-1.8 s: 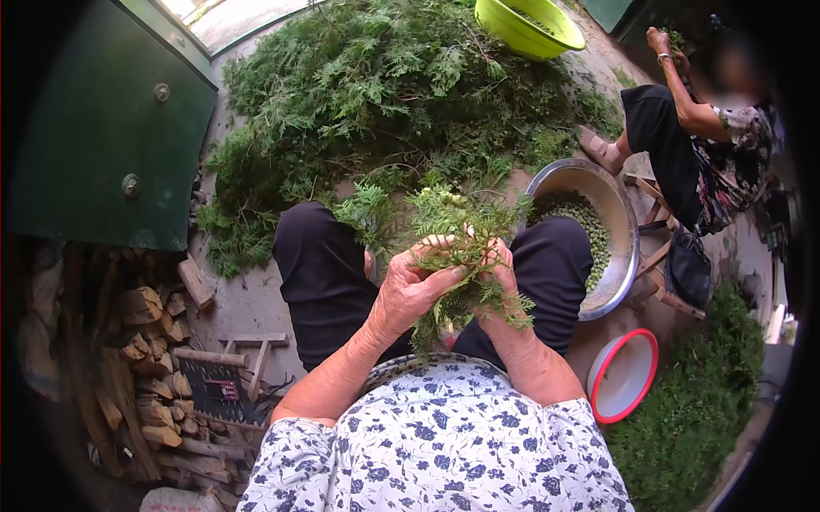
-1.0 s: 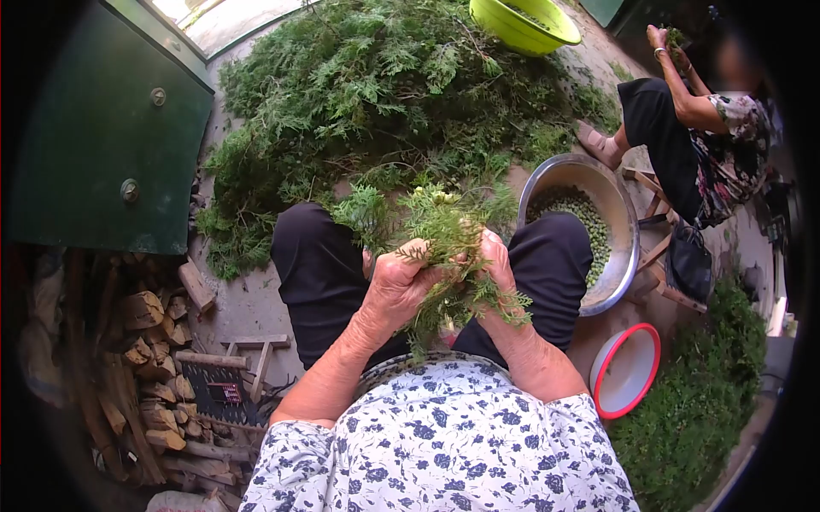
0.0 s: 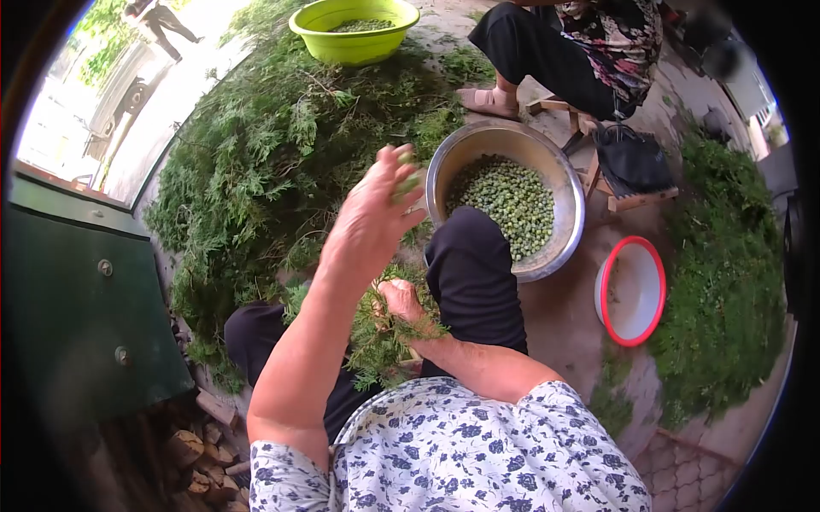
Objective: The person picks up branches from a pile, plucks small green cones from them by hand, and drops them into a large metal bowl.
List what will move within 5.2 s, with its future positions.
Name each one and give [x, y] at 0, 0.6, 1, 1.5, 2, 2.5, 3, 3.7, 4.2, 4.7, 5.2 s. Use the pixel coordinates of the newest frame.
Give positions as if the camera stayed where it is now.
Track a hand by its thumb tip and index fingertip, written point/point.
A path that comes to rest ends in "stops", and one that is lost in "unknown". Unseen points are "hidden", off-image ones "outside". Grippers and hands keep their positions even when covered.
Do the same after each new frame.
small leafy cypress sprig with cones: [384, 320] [355, 278] [342, 286] [327, 300] [328, 304] [326, 306] [330, 308] [327, 315] [330, 314] [328, 308] [335, 308]
left hand: [379, 149]/[410, 159] [326, 289]/[327, 278] [331, 319]/[324, 318] [331, 313]/[335, 306] [332, 316]/[338, 314] [343, 320]/[345, 320] [341, 314]/[339, 323] [332, 308]/[330, 316] [332, 308]/[335, 317] [331, 309]/[333, 302] [348, 313]/[348, 310]
right hand: [376, 284]/[377, 290] [367, 275]/[362, 264] [350, 293]/[345, 285] [342, 312]/[339, 301] [358, 307]/[356, 299] [338, 327]/[334, 305] [346, 295]/[345, 294] [350, 322]/[335, 314] [356, 321]/[344, 314] [480, 192]/[469, 174] [346, 317]/[336, 294]

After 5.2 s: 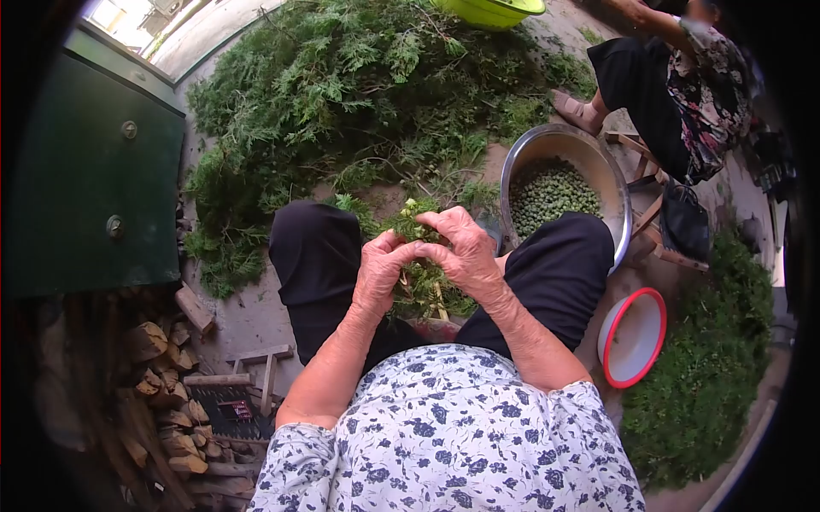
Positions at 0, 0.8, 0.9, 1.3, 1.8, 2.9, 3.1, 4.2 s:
small leafy cypress sprig with cones: [413, 234] [419, 239] [420, 239] [420, 239] [417, 239] [405, 240] [407, 238] [432, 276]
few loose green cones: hidden hidden hidden hidden [483, 216] [587, 188] hidden hidden
left hand: [422, 245]/[419, 243] [428, 247]/[429, 248] [427, 249]/[428, 248] [425, 247]/[427, 251] [421, 248]/[421, 254] [408, 241]/[411, 261] [413, 245]/[416, 258] [434, 276]/[437, 255]
right hand: [425, 248]/[425, 220] [427, 240]/[429, 233] [437, 232]/[435, 231] [439, 238]/[435, 231] [472, 220]/[470, 212] [581, 191]/[586, 175] [623, 186]/[629, 178] [447, 233]/[438, 240]

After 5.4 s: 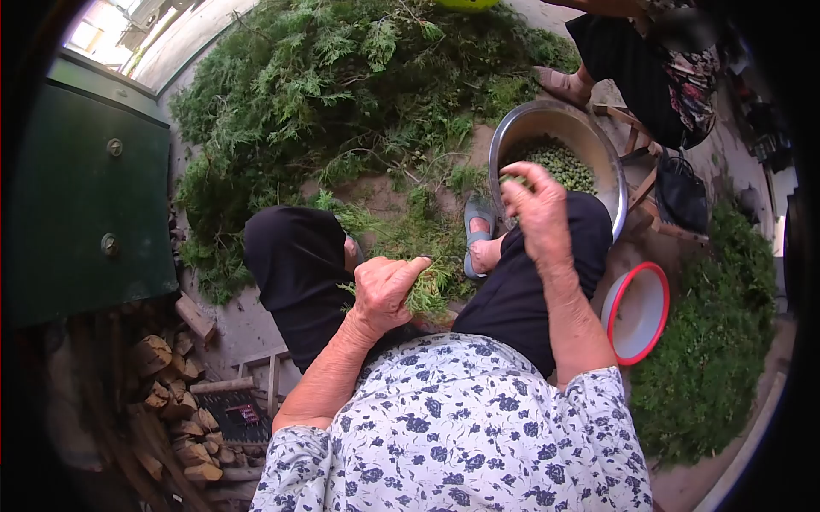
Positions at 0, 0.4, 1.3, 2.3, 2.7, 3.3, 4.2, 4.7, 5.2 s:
small leafy cypress sprig with cones: [423, 284] [383, 294] [207, 306] hidden hidden hidden hidden hidden hidden
large cypress branch with thick brown stem: hidden hidden [358, 143] [331, 44] [337, 41] [293, 88] [299, 146] [317, 167] [362, 100]
left hand: [415, 289]/[425, 260] [385, 276]/[381, 262] [146, 287]/[149, 254] [255, 273]/[258, 260] [259, 235]/[263, 221] [214, 109]/[220, 91] [239, 142]/[237, 135] [192, 152]/[195, 151] [191, 160]/[203, 156]
right hand: [507, 187]/[503, 175] [581, 176]/[581, 157] [448, 204]/[451, 198] [426, 128]/[427, 134] [432, 143]/[431, 146] [418, 168]/[420, 174] [417, 190]/[420, 187] [454, 201]/[458, 197] [441, 150]/[447, 163]

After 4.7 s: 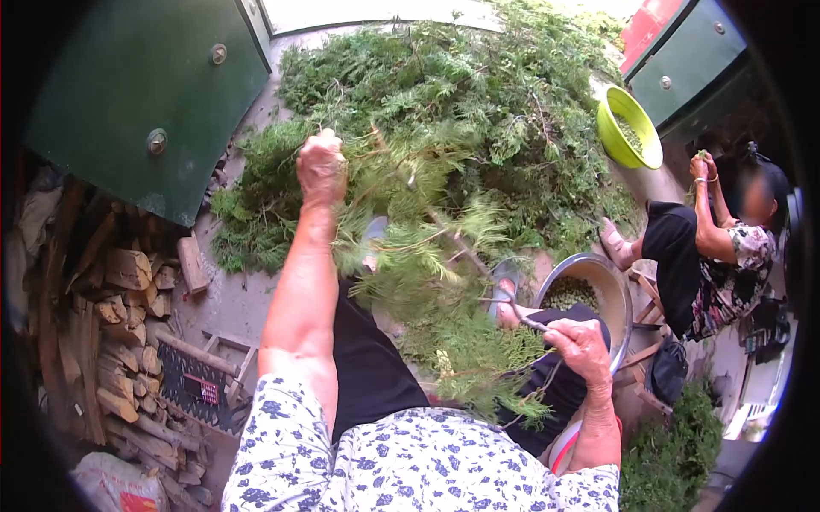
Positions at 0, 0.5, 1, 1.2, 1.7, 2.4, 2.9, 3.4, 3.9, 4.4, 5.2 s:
large cypress branch with thick brown stem: [451, 243] [516, 212] [543, 210] [554, 209] [564, 206] [538, 176] [434, 231] [462, 199] hidden hidden hidden
small cluster of green cones: hidden [340, 171] [357, 189] [359, 196] [381, 213] [375, 203] [333, 190] [337, 194] hidden hidden [519, 141]
left hand: [335, 138]/[335, 138] [333, 148]/[348, 154] [353, 168]/[359, 166] [360, 172]/[364, 168] [389, 190]/[395, 185] [371, 170]/[380, 174] [324, 177]/[326, 169] [324, 168]/[339, 171] [423, 156]/[428, 154] [495, 144]/[500, 145] [510, 135]/[512, 134]
right hand: [548, 335]/[549, 332] [552, 290]/[547, 299] [565, 271]/[556, 285] [569, 278]/[557, 276] [576, 263]/[565, 249] [550, 255]/[544, 257] [515, 312]/[517, 314] [555, 231]/[548, 230] [537, 140]/[534, 131] [500, 160]/[501, 147] [524, 143]/[525, 132]

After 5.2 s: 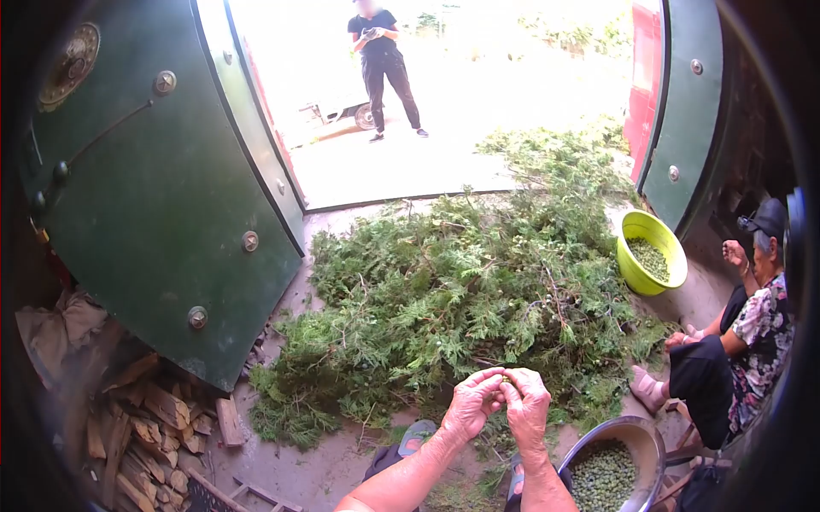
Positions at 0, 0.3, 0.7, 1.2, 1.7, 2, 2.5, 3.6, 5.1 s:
small cluster of green cones: [504, 381] hidden hidden hidden hidden hidden [479, 377] [498, 388] [516, 375]
left hand: [495, 377]/[500, 371] [500, 377]/[504, 376] [503, 378]/[509, 376] [499, 379]/[504, 372] [497, 376]/[502, 370] [500, 377]/[504, 374] [462, 354]/[485, 355] [460, 357]/[508, 357] [497, 369]/[512, 365]
right hand: [506, 386]/[508, 374] [510, 383]/[511, 376] [511, 379]/[511, 374] [513, 377]/[510, 371] [504, 383]/[508, 376] [512, 378]/[514, 379] [524, 373]/[519, 370] [508, 383]/[507, 379] [525, 375]/[525, 373]

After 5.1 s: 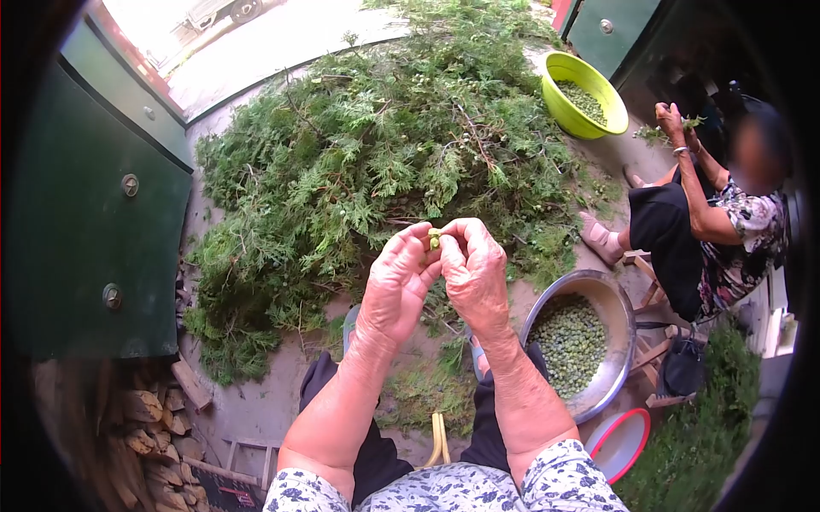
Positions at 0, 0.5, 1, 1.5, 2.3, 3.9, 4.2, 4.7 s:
thin forked cypress branch: hidden hidden hidden hidden [449, 354] [418, 319] [414, 347] [386, 425]
small cluster of green cones: [433, 239] [427, 248] [377, 264] hidden hidden hidden hidden hidden
left hand: [402, 237]/[425, 226] [426, 251]/[419, 237] [364, 238]/[380, 243] [508, 323]/[508, 306] [365, 252]/[378, 248] outside [350, 403]/[347, 393] [398, 408]/[402, 392]
right hand: [446, 238]/[447, 234] [439, 252]/[443, 246] [432, 353]/[421, 350] [494, 296]/[469, 301] [548, 291]/[548, 291] [466, 320]/[462, 319] [476, 334]/[470, 333] [476, 393]/[464, 392]

